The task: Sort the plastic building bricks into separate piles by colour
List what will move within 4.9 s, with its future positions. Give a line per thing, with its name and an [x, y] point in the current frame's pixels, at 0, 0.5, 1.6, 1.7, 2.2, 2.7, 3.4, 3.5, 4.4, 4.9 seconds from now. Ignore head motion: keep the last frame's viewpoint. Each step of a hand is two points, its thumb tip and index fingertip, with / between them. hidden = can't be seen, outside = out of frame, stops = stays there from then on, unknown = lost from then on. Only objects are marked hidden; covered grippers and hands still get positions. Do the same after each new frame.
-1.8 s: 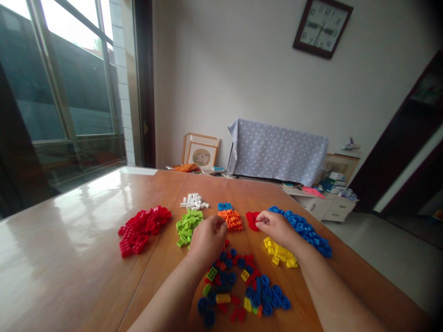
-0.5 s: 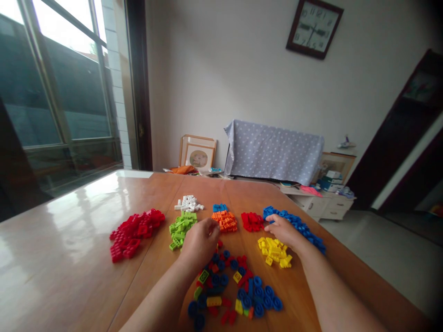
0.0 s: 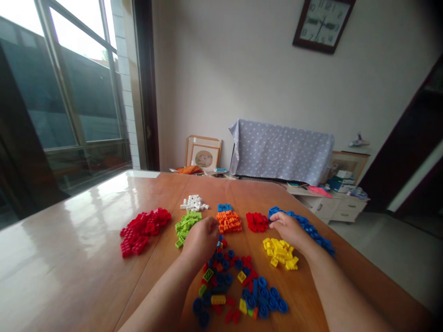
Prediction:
small red brick: hidden [227, 239] [249, 223] [265, 220] hidden hidden hidden hidden hidden hidden
small red brick: [246, 260] [246, 260] [246, 260] [246, 260] [246, 260] [246, 260] [246, 260] [246, 258] [247, 251] [247, 246]
left hand: [217, 227]/[220, 229] [222, 245]/[228, 243] [225, 241]/[230, 239] [225, 242]/[229, 239] [226, 242]/[229, 237] [220, 238]/[225, 236] [220, 253]/[226, 246] [221, 250]/[227, 244] [224, 240]/[224, 238] [225, 239]/[225, 239]
right hand: [273, 225]/[270, 221] [253, 245]/[247, 245] [251, 228]/[254, 229] [264, 221]/[267, 224] [273, 225]/[275, 230] [272, 223]/[269, 226] [256, 267]/[245, 260] [255, 265]/[244, 260] [252, 259]/[246, 252] [249, 250]/[246, 250]

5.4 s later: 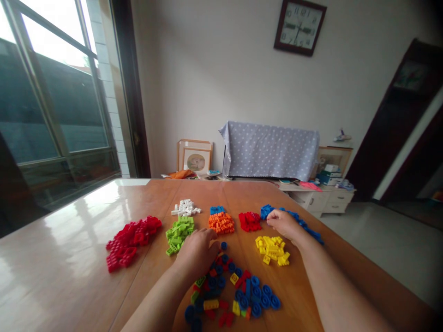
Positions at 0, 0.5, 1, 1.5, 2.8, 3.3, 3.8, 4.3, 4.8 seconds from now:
small red brick: [267, 219] [264, 224] [262, 224] [260, 225] hidden hidden hidden hidden hidden
small red brick: hidden hidden hidden hidden [243, 274] [243, 261] [240, 252] [257, 224] hidden
right hand: [269, 222]/[268, 222] [266, 223]/[264, 220] [267, 223]/[264, 219] [265, 222]/[263, 217] [246, 270]/[243, 264] [248, 272]/[242, 264] [243, 260]/[238, 256] [258, 229]/[254, 226] [241, 255]/[237, 252]

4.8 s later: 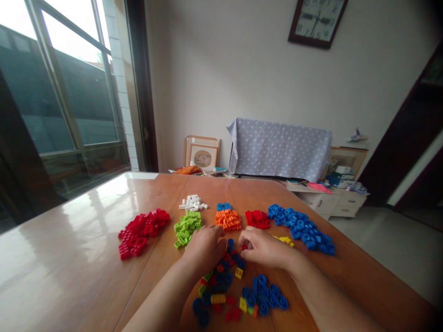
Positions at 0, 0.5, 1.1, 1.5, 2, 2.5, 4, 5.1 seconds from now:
small red brick: [244, 247] [246, 244] [261, 221] [262, 218] hidden hidden hidden hidden
small red brick: hidden [248, 257] [248, 257] [248, 257] [248, 257] [248, 257] [262, 225] hidden
right hand: [248, 253]/[244, 249] [250, 248]/[245, 246] [265, 224]/[263, 225] [268, 221]/[263, 219] [261, 239]/[258, 240] [251, 238]/[248, 239] [264, 226]/[264, 228] [244, 258]/[242, 256]

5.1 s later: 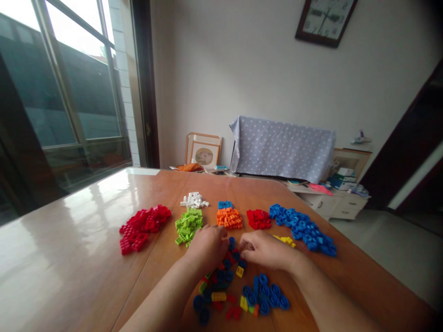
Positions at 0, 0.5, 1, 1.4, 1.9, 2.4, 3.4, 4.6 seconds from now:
small red brick: [242, 252] [248, 243] [266, 218] [269, 218] [267, 231] [264, 231] hidden hidden
left hand: [227, 240]/[226, 240] [227, 241]/[226, 240] [228, 241]/[226, 241] [228, 241]/[226, 241] [228, 241]/[227, 241] [227, 241]/[226, 241] [224, 241]/[225, 240] [219, 234]/[220, 233]
right hand: [245, 256]/[243, 254] [251, 241]/[251, 240] [268, 219]/[267, 219] [270, 219]/[268, 217] [272, 222]/[269, 220] [270, 220]/[265, 218] [247, 248]/[242, 248] [272, 221]/[269, 221]

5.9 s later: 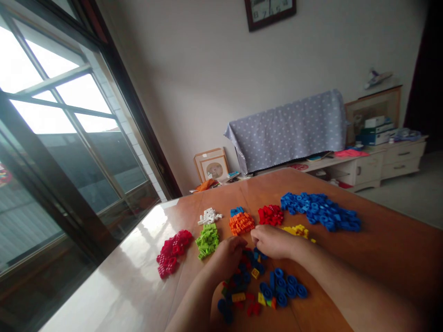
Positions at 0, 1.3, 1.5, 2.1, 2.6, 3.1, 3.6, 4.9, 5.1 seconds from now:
left hand: [239, 250]/[248, 248] [241, 246]/[247, 249] [248, 253]/[247, 243] [306, 323]/[313, 297] [270, 273]/[271, 269] [227, 225]/[231, 227] [206, 223]/[208, 223] [196, 224]/[199, 223] [196, 224]/[198, 223]
right hand: [260, 242]/[257, 246] [314, 188]/[312, 187] [287, 196]/[285, 198] [260, 219]/[263, 225] [259, 220]/[262, 225] [260, 247]/[257, 248] [256, 267]/[251, 265] [250, 272]/[251, 270] [251, 271]/[250, 270]

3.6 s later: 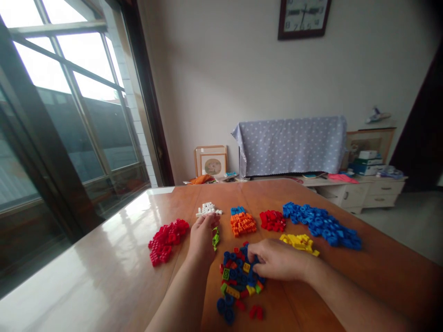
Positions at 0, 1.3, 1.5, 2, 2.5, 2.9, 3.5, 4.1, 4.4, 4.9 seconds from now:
small light blue brick: hidden [252, 268] [249, 267] [244, 214] [239, 207] stops
left hand: [215, 214]/[215, 215] [203, 214]/[204, 214] [203, 214]/[204, 214] [197, 213]/[199, 213] [197, 213]/[200, 213] [198, 213]/[200, 214] [226, 224]/[229, 224] [247, 255]/[256, 249] [248, 252]/[253, 245] [245, 244]/[251, 237]
right hand: [261, 268]/[256, 266] [255, 273]/[255, 270] [256, 272]/[254, 270] [245, 216]/[248, 217] [240, 210]/[244, 211] [242, 204]/[246, 208] [258, 237]/[255, 238] [258, 251]/[258, 251] [251, 244]/[253, 249] [258, 231]/[255, 233]

